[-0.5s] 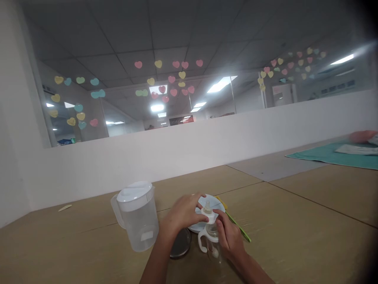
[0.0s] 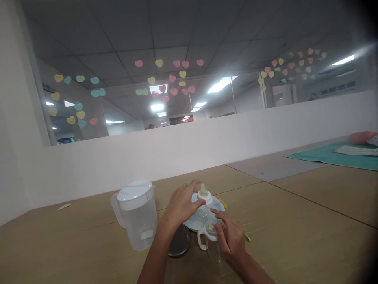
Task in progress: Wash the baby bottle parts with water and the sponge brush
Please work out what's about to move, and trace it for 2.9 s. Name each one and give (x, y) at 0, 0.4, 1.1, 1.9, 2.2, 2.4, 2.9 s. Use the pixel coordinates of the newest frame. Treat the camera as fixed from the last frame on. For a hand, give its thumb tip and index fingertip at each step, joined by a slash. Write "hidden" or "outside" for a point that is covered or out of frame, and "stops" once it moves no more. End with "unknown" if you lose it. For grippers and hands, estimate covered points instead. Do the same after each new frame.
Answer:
bottle nipple with white collar: (204, 195) (202, 183) (196, 175) (193, 175) (194, 176) stops
thin clear bottle straw: (207, 213) (205, 201) (208, 193) (204, 208) (206, 208) (205, 209) (202, 210)
left hand: (204, 201)/(204, 183) (201, 189)/(200, 173) (195, 180)/(191, 167) (193, 180)/(189, 168) (193, 181)/(190, 169) stops
right hand: (218, 224)/(213, 212) (214, 229)/(206, 217) (216, 222)/(211, 209) (222, 213)/(215, 207) (218, 209)/(215, 220) (215, 209)/(212, 217) (215, 210)/(211, 209)

